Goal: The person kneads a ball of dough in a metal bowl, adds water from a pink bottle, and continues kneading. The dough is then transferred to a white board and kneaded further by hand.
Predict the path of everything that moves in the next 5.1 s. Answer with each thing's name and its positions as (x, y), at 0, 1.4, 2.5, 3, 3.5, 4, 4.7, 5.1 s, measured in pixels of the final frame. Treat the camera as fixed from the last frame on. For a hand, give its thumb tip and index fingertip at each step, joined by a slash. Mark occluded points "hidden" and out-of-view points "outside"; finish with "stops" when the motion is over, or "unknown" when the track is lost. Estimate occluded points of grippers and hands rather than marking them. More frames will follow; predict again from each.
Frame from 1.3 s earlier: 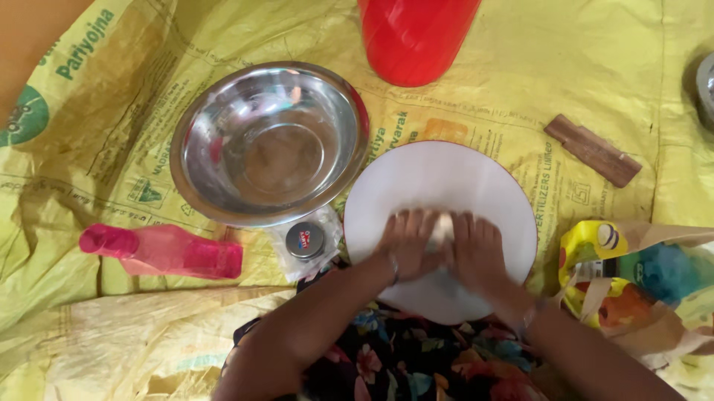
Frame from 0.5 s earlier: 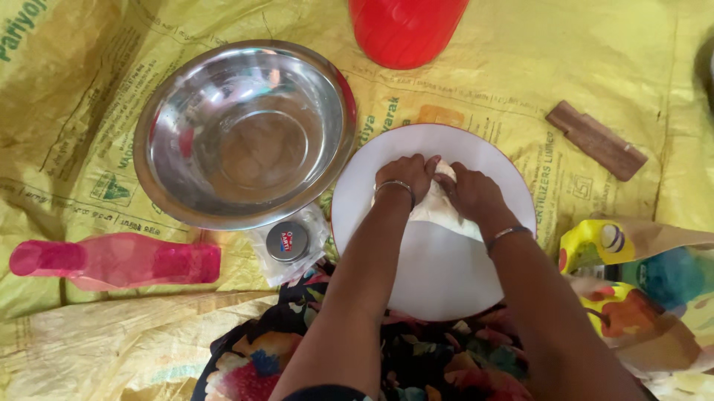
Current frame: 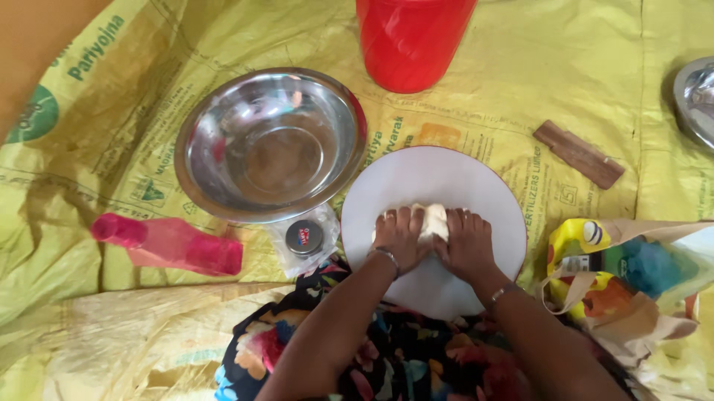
ball of pale dough: (431, 225) (407, 274) (434, 241) (431, 240) (433, 269) (425, 258) (429, 245) (427, 246)
left hand: (439, 246)/(416, 208) (484, 319)/(513, 287) (430, 200)/(418, 216) (432, 211)/(416, 211) (414, 326)/(417, 270) (399, 320)/(417, 278) (418, 317)/(425, 299) (418, 311)/(436, 287)
right hand: (434, 244)/(447, 214) (397, 388)/(367, 316) (435, 204)/(440, 218) (434, 210)/(440, 214) (440, 305)/(436, 277) (444, 248)/(469, 226) (424, 193)/(446, 186) (425, 207)/(443, 189)

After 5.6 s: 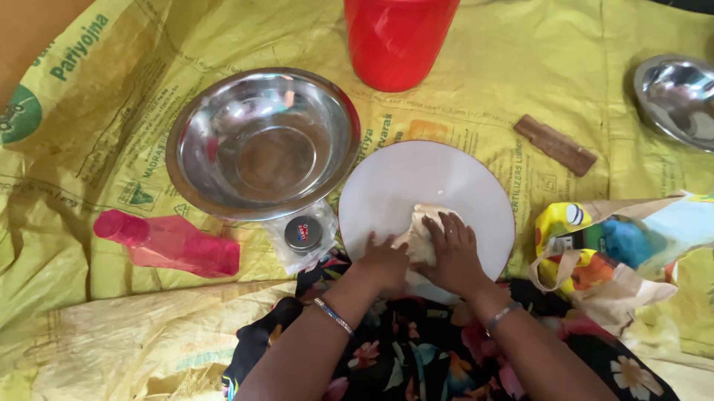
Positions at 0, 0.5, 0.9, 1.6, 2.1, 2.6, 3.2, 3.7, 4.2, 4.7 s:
ball of pale dough: (422, 236) (415, 232) (421, 225) (413, 235) (426, 208) (416, 231) (419, 237) (423, 202) (420, 237) (395, 246)
left hand: (408, 293)/(407, 260) (405, 299)/(405, 254) (410, 308)/(414, 272) (378, 232)/(376, 220) (367, 274)/(366, 229) (400, 264)/(401, 187) (399, 259)/(427, 202) (413, 191)/(404, 181) (380, 259)/(401, 219) (366, 268)/(384, 243)
right hand: (414, 268)/(426, 218) (411, 216)/(430, 188) (425, 173)/(446, 179) (372, 283)/(404, 233) (431, 188)/(436, 184) (421, 232)/(414, 215) (413, 272)/(428, 204) (431, 192)/(432, 187) (437, 257)/(432, 217) (400, 284)/(395, 214)

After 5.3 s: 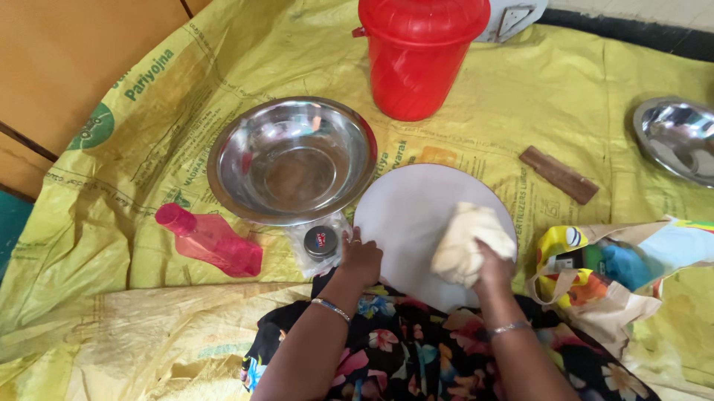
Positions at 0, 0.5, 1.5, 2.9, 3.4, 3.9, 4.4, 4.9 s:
ball of pale dough: (469, 243) (455, 244) (430, 245) (428, 225) (420, 232) (461, 238) (444, 234) (428, 230)
left hand: (375, 265)/(375, 255) (375, 250)/(374, 236) (394, 280)/(392, 265) (388, 256)/(375, 232) (390, 254)/(377, 228) (392, 261)/(378, 239) (384, 251)/(371, 228) (378, 256)/(365, 229)
right hand: (480, 233)/(480, 222) (659, 166)/(692, 131) (436, 256)/(428, 225) (452, 240)/(450, 227) (422, 252)/(417, 208) (466, 231)/(469, 221) (679, 99)/outside (449, 261)/(436, 243)

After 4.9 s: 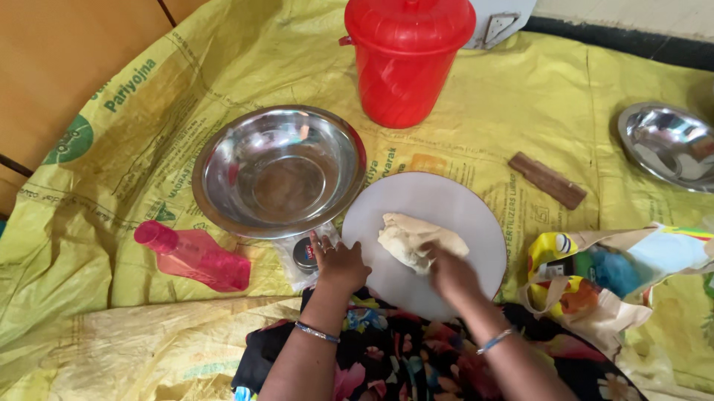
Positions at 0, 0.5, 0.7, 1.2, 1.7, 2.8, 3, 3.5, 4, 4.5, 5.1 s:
ball of pale dough: (419, 241) (431, 256) (424, 257) (424, 253) (503, 145) (410, 244) (405, 244) (413, 262) (692, 58) (435, 249) (414, 257)
left hand: (370, 270)/(356, 242) (407, 271)/(416, 209) (399, 275)/(414, 223) (405, 252)/(406, 239) (446, 181)/(471, 140) (394, 250)/(376, 232) (397, 250)/(381, 234) (384, 242)/(369, 233) stops
right hand: (441, 272)/(428, 254) (442, 260)/(460, 233) (433, 266)/(450, 227) (441, 256)/(443, 241) (546, 186)/(543, 151) (424, 273)/(404, 222) (411, 261)/(402, 224) (422, 273)/(418, 246) outside (449, 264)/(441, 253) (429, 276)/(413, 224)

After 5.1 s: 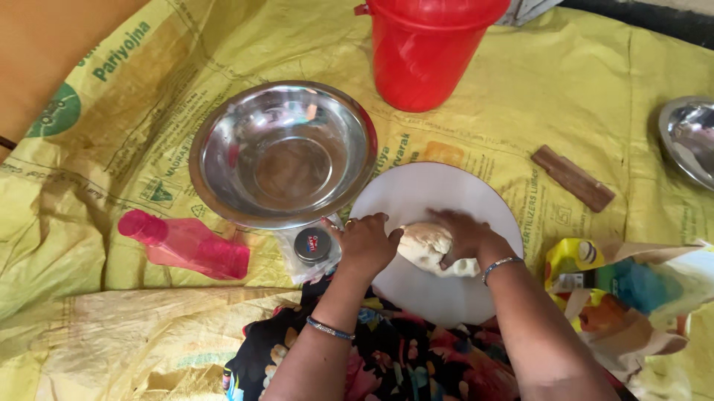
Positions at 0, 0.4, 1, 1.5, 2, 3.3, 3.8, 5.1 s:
ball of pale dough: (431, 247) (429, 248) (432, 240) (435, 234) (442, 245) (432, 272) (428, 260) (424, 243)
left hand: (400, 232)/(383, 219) (403, 233)/(387, 220) (399, 234)/(382, 222) (398, 235)/(381, 222) (398, 231)/(381, 224) (409, 279)/(390, 239) (432, 351)/(426, 275) (436, 318)/(441, 268)
right hand: (445, 270)/(432, 212) (447, 266)/(451, 236) (699, 143)/outside (432, 279)/(429, 268) (397, 224)/(406, 191) (456, 271)/(458, 267) (422, 265)/(447, 235) (438, 244)/(445, 225)

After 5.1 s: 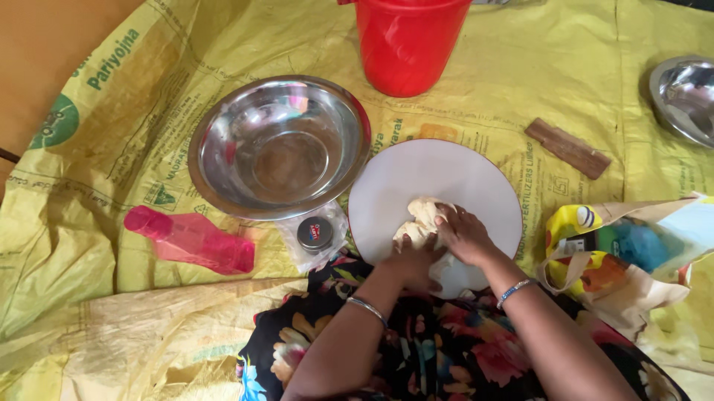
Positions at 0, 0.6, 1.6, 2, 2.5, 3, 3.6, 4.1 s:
ball of pale dough: (422, 223) (419, 232) (426, 236) (424, 236) (425, 223) (430, 222) (427, 231) (445, 215)
left hand: (438, 293)/(440, 246) (406, 294)/(419, 251) (420, 294)/(422, 251) (415, 299)/(423, 246) (416, 306)/(425, 248) (414, 294)/(432, 250) (383, 239)/(390, 224) (380, 241)/(387, 226)
right hand: (435, 222)/(441, 204) (422, 238)/(437, 203) (432, 276)/(439, 218) (436, 268)/(441, 220) (441, 211)/(451, 198) (439, 210)/(453, 193) (404, 271)/(437, 216) (449, 205)/(457, 200)

